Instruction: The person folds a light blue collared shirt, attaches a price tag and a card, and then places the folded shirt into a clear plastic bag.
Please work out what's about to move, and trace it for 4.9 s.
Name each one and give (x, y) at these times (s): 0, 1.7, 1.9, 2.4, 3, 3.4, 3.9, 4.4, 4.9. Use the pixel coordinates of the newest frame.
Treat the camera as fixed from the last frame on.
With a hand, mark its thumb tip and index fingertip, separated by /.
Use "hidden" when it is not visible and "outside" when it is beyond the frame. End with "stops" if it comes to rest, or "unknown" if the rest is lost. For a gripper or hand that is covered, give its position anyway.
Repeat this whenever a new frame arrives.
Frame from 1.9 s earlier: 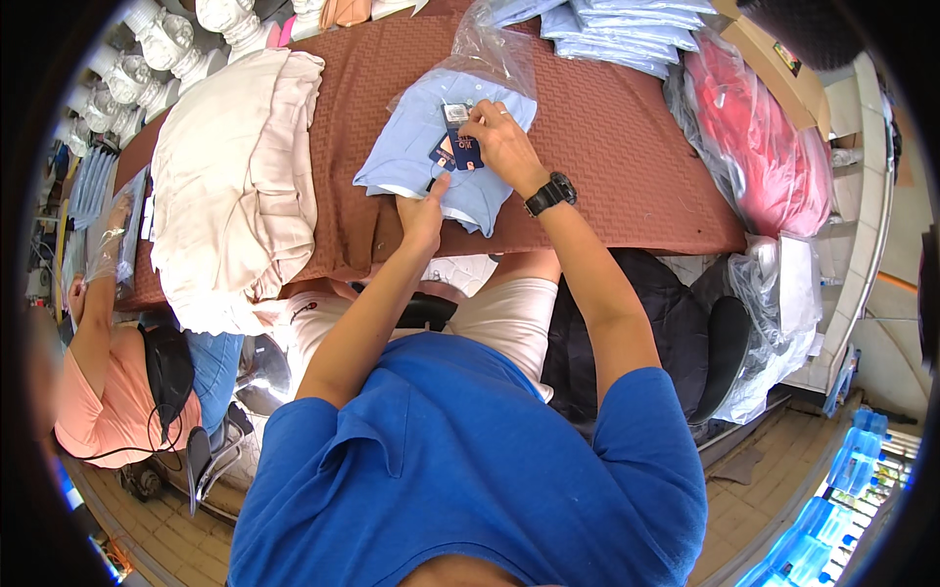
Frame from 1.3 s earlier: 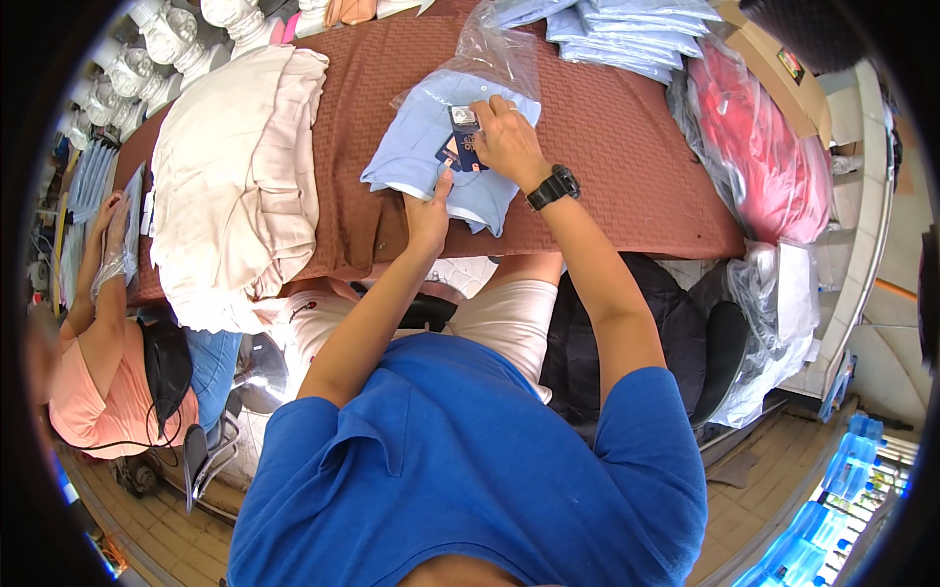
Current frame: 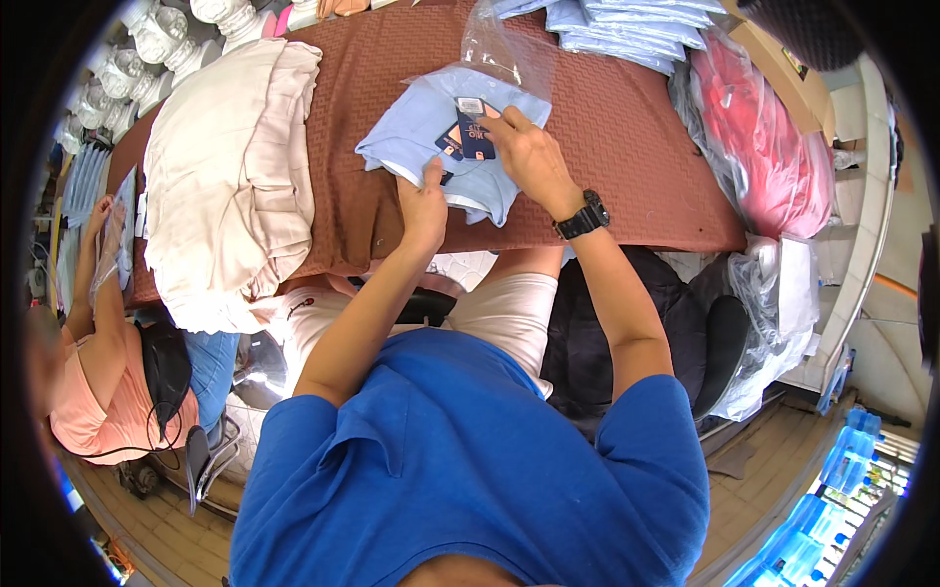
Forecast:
clear plastic bag: (492, 81) (492, 103) (492, 102) (486, 99) (493, 100) stops
left hand: (437, 158)/(421, 146) (470, 234)/(492, 181) (464, 200)/(487, 169) (453, 206)/(486, 178) (469, 194)/(484, 170) (469, 196)/(484, 172) (451, 220)/(488, 188) (446, 208)/(469, 223) (459, 182)/(465, 172)
right hand: (495, 137)/(487, 120) (502, 194)/(495, 188) (487, 187)/(478, 188) (493, 178)/(495, 180) (494, 177)/(511, 179) (488, 182)/(494, 184) (497, 188)/(491, 192) (481, 201)/(493, 195) (487, 200)/(498, 194)

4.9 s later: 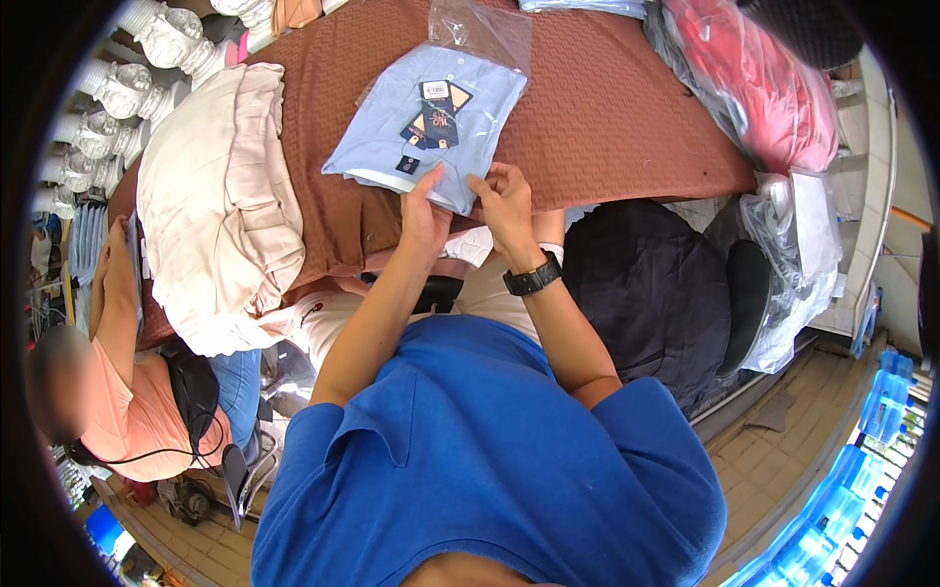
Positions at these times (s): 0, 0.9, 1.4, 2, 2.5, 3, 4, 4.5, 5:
light blue folded shirt: (427, 125) (428, 122) (444, 122) (444, 121) (439, 123) (449, 117) (447, 116) (457, 121) (459, 118)
clear plastic bag: (457, 78) (460, 75) (481, 73) (480, 71) (482, 69) (480, 67) (470, 67) stops
left hand: (437, 163)/(444, 153) (453, 174)/(443, 150) (463, 165)/(452, 143) (435, 156)/(428, 140) (431, 153)/(413, 136) (440, 158)/(404, 129) (404, 134)/(402, 121) (431, 149)/(396, 120) (437, 151)/(412, 117)
right hand: (470, 176)/(482, 168) (487, 161)/(485, 156) (470, 163)/(475, 139) (413, 107)/(401, 88) (431, 84)/(417, 78) (428, 106)/(397, 85) (429, 118)/(390, 97) (442, 114)/(392, 88) (444, 115)/(396, 91)

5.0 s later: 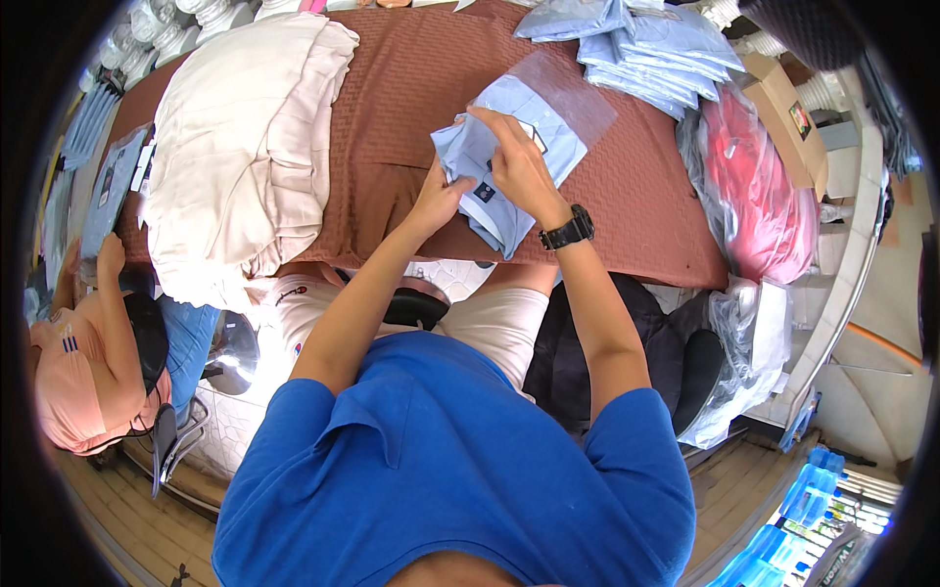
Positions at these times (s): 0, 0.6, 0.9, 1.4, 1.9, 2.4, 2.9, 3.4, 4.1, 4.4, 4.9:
light blue folded shirt: (508, 158) (508, 162) (513, 159) (507, 141) (499, 130) (522, 153) (530, 106) (464, 135) stops
clear plastic bag: (540, 123) (539, 125) (541, 127) (523, 121) (519, 120) (523, 153) (514, 105) (458, 150) stops
left hand: (479, 181)/(465, 141) (477, 173)/(473, 145) (474, 175)/(477, 150) (475, 157)/(456, 130) (467, 144)/(452, 121) (470, 148)/(487, 167) (510, 89)/(508, 74) (472, 205)/(495, 164) (462, 200)/(456, 152) (474, 206)/(486, 164) (481, 197)/(508, 159)
right hand: (506, 153)/(477, 114) (508, 152)/(483, 114) (501, 158)/(470, 120) (479, 174)/(454, 135) (498, 184)/(487, 159) (467, 205)/(452, 171) (448, 174)/(476, 117) (426, 282)/(430, 251) (485, 212)/(487, 210) (476, 221)/(479, 217) (501, 191)/(511, 180)

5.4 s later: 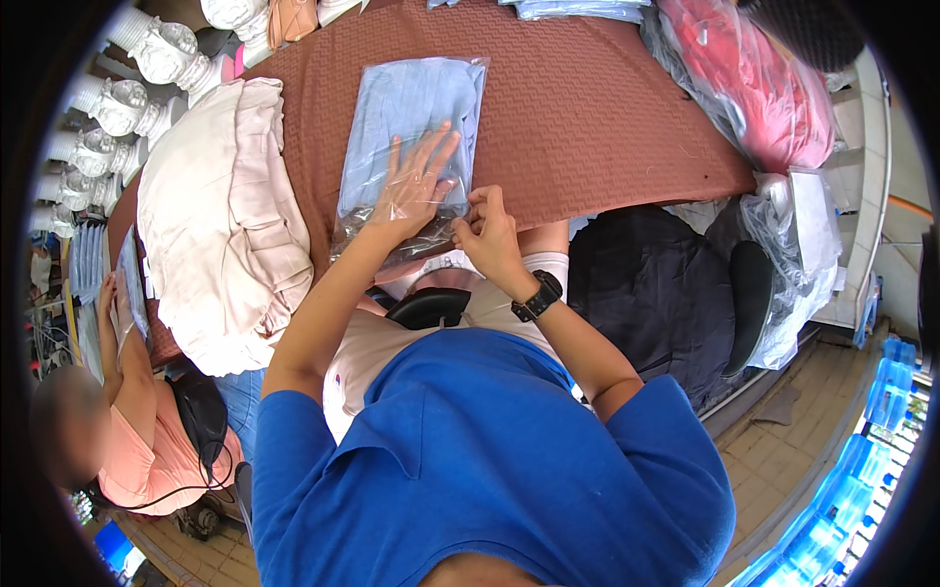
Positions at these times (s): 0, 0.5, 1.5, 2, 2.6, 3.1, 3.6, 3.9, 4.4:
light blue folded shirt: (413, 136) (415, 135) (427, 136) (429, 139) (434, 136) (431, 137) (430, 138) (437, 138) (435, 123)
clear plastic bag: (408, 154) (409, 153) (421, 150) (421, 152) (424, 151) (423, 151) (420, 152) (429, 152) (431, 140)
left hand: (452, 180)/(459, 139) (464, 158)/(463, 117) (478, 149)/(490, 120) (483, 150)/(503, 125) (491, 150)/(505, 116) (493, 155)/(506, 125) (488, 159)/(504, 129) (446, 217)/(462, 170) (445, 200)/(461, 154)
right hand: (457, 222)/(472, 198) (448, 232)/(456, 208) (451, 239)/(458, 212) (481, 193)/(486, 188) (530, 103)/(529, 89) (525, 101)/(530, 88) (522, 95)/(530, 89) (536, 86)/(539, 78) (453, 248)/(446, 233)

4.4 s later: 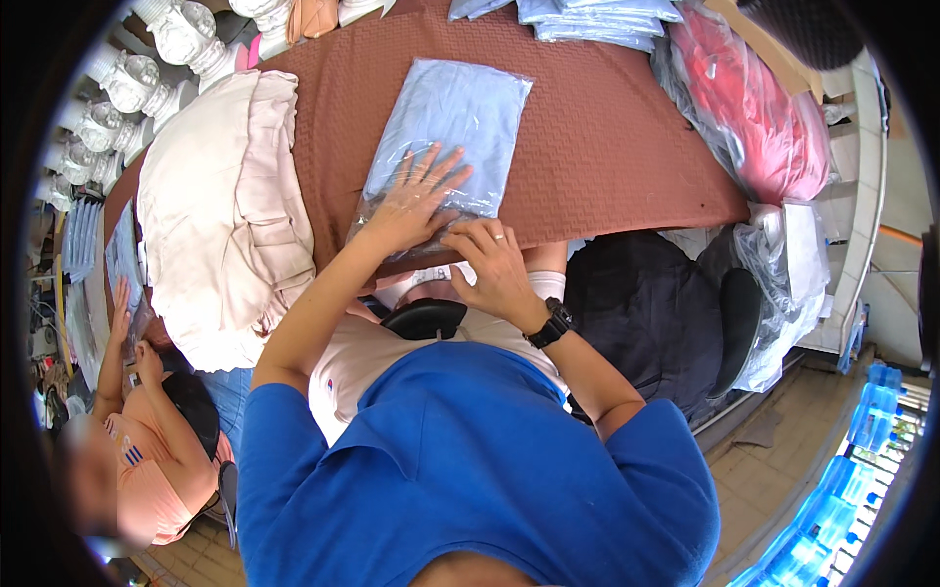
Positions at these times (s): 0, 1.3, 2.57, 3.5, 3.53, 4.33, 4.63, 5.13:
light blue folded shirt: (449, 135) (461, 117) (459, 115) (460, 115) (460, 114) (460, 115) (457, 114) (467, 107)
clear plastic bag: (445, 151) (460, 136) (459, 134) (460, 134) (460, 133) (461, 143) (460, 143) (468, 136)
left hand: (452, 212)/(472, 167) (483, 170)/(504, 141) (470, 174)/(501, 140) (486, 176)/(501, 140) (483, 177)/(500, 140) (491, 177)/(500, 140) (493, 176)/(504, 143) (507, 171)/(520, 158)
right hand: (459, 260)/(454, 244) (485, 221)/(471, 210) (490, 208)/(475, 198) (507, 207)/(497, 195) (503, 208)/(492, 198) (500, 239)/(495, 230) (495, 250)/(494, 229) (480, 261)/(496, 219)

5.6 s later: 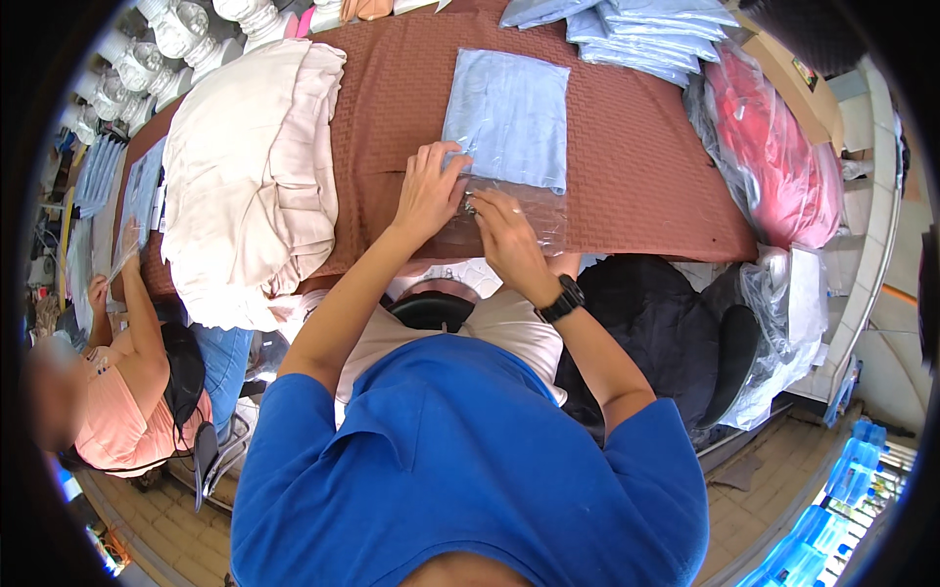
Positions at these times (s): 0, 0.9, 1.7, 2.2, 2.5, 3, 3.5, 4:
left hand: (463, 179)/(468, 163) (449, 156)/(448, 147) (438, 170)/(443, 157) (429, 173)/(436, 169) (428, 180)/(433, 177) (442, 173)/(429, 161) (511, 132)/(514, 99) (499, 108)/(500, 77)
right hand: (488, 221)/(480, 200) (481, 179)/(471, 141) (500, 178)/(482, 151) (446, 190)/(448, 158) (443, 191)/(442, 159) (487, 217)/(479, 203) unknown

